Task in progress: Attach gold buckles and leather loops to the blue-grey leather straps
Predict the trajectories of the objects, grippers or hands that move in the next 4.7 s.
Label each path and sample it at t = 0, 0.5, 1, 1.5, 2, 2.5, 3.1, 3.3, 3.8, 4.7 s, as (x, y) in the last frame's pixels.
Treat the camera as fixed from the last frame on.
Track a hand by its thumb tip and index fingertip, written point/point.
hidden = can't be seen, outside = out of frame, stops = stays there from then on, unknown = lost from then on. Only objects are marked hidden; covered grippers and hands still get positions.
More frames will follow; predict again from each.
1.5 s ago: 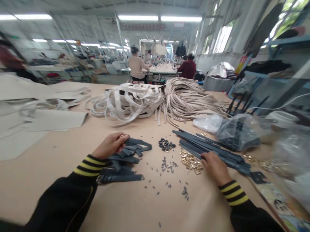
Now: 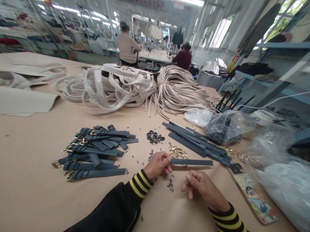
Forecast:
blue-grey leather strap: (190, 162) (176, 165) (176, 164) (177, 163) (175, 162) (178, 166) (178, 160) (179, 159) (180, 157) (179, 161)
dark leather loop: hidden hidden hidden hidden hidden hidden hidden (155, 137) (172, 154) (177, 160)
left hand: (174, 157)/(171, 160) (171, 156)/(169, 159) (171, 154)/(169, 157) (170, 158)/(169, 153) (172, 157)/(169, 156) (174, 162)/(177, 167) (157, 140)/(157, 141) (159, 143)/(160, 143) (173, 154)/(169, 156) (177, 157)/(175, 156)
right hand: (187, 171)/(187, 182) (179, 163)/(177, 167) (178, 167)/(175, 167) (178, 166)/(176, 160) (175, 165)/(176, 166) (176, 166)/(177, 167) (178, 160)/(180, 168) (179, 160)/(179, 166) (180, 158)/(178, 162) (179, 160)/(178, 168)

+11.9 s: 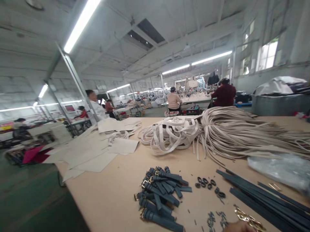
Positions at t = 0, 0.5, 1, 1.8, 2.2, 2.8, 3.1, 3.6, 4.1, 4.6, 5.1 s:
dark leather loop: hidden hidden hidden hidden (222, 188) (272, 225) outside outside outside outside outside

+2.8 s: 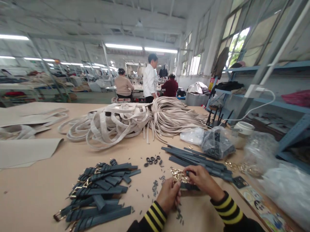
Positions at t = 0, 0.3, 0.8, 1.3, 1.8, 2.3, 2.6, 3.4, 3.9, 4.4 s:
blue-grey leather strap: (188, 186) (187, 184) (186, 183) (193, 179) (192, 185) (195, 196) (192, 195) (190, 192) (191, 192) (196, 203)
dark leather loop: (187, 173) (192, 184) (186, 183) (187, 184) (188, 185) (193, 195) (190, 193) (188, 192) (189, 191) (192, 200)
left hand: (182, 182)/(182, 186) (182, 180)/(181, 185) (183, 181)/(182, 186) (183, 181)/(186, 189) (184, 181)/(184, 187) (191, 189)/(189, 194) (188, 184)/(186, 192) (189, 185)/(188, 197) (191, 189)/(192, 200) (194, 199)/(193, 209)
right hand: (189, 174)/(183, 176) (193, 184)/(188, 183) (187, 182)/(185, 185) (182, 185)/(181, 189) (194, 183)/(191, 174) (197, 199)/(199, 208) (191, 196)/(192, 205) (190, 196)/(188, 205) (192, 196)/(192, 206) (194, 201)/(198, 213)

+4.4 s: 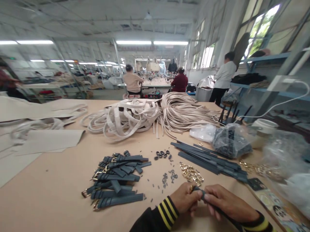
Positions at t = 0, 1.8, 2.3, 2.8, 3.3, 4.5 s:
blue-grey leather strap: (206, 197) hidden (128, 160) stops
blue-grey leather strap: (198, 162) (192, 158) (187, 170) (192, 179) stops
left hand: (203, 192)/(202, 202) (146, 157)/(141, 152) (180, 162)/(179, 166) (185, 170)/(185, 177) (185, 171)/(184, 178) (176, 165)/(179, 167)
right hand: (203, 195)/(207, 207) (202, 164)/(200, 163) (198, 178)/(197, 179) (191, 181)/(191, 185) (191, 181)/(190, 184) (190, 179)/(190, 185)

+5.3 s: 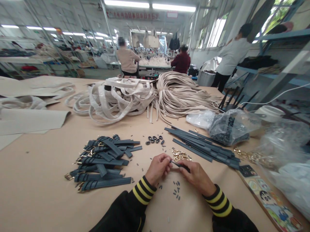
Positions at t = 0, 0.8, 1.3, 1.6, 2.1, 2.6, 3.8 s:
blue-grey leather strap: (182, 167) (183, 168) (182, 165) (183, 166) (181, 164) (183, 167) (188, 157)
dark leather loop: hidden (148, 143) (147, 140) (156, 146) (176, 161) (180, 165) (190, 158)
left hand: (171, 157)/(171, 161) (175, 160)/(173, 163) (148, 144)/(151, 146) (157, 148)/(157, 151) (176, 162)/(175, 165) (179, 165)/(178, 164) (174, 156)/(173, 158)
right hand: (181, 168)/(176, 166) (182, 166)/(177, 165) (182, 166)/(181, 169) (183, 166)/(183, 170) (183, 165)/(184, 171) (185, 168)/(189, 175) (191, 161)/(189, 165)

